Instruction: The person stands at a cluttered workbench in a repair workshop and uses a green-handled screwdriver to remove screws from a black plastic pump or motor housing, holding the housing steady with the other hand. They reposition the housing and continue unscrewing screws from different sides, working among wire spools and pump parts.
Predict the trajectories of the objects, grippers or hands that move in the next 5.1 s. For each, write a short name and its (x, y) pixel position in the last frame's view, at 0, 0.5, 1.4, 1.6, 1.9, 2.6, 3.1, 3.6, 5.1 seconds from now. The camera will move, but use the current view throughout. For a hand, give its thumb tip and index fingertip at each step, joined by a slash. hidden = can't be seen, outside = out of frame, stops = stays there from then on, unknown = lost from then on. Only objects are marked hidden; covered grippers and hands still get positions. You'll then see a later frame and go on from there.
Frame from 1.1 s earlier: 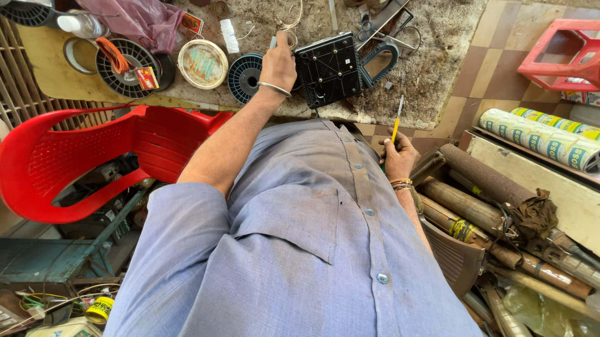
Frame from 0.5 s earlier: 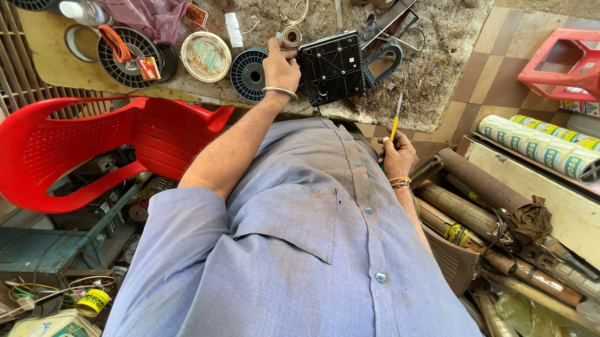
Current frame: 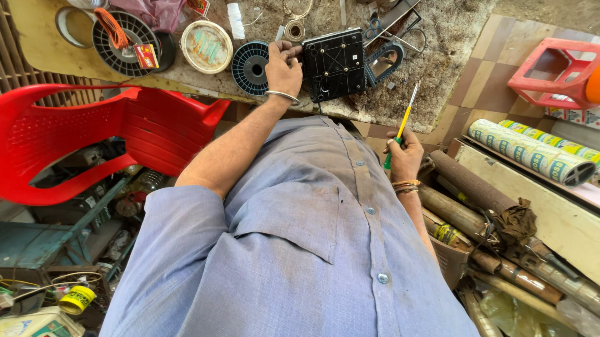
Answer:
green and yellow screwdriver: (402, 126) (364, 94) (306, 53) (303, 54) (300, 52) (297, 56) (299, 59) (300, 62) (298, 68)
left hand: (297, 53)/(290, 37) (306, 59)/(291, 35) (304, 65)/(286, 39) (303, 64)/(285, 38) (304, 66)/(287, 38) stops
right hand: (390, 135)/(395, 120) (374, 109)/(379, 94) (322, 57)/(313, 54) (320, 54)/(309, 53) (314, 51)/(307, 50) (302, 59)/(306, 53) (311, 63)/(305, 57) (311, 66)/(307, 66) (310, 73)/(304, 73)

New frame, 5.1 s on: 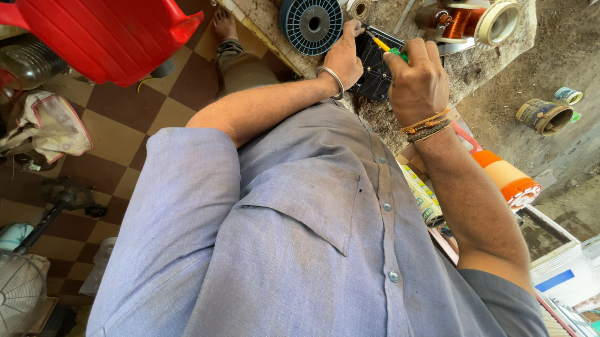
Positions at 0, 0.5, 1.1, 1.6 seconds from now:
green and yellow screwdriver: (387, 50) (387, 50) (391, 50) (402, 47)
left hand: (359, 51)/(363, 10) (353, 55)/(355, 21) (352, 57)/(356, 22) (356, 58)/(368, 7)
right hand: (396, 62)/(390, 59) (398, 64)/(390, 57) (396, 59)/(401, 47) (411, 59)/(410, 47)

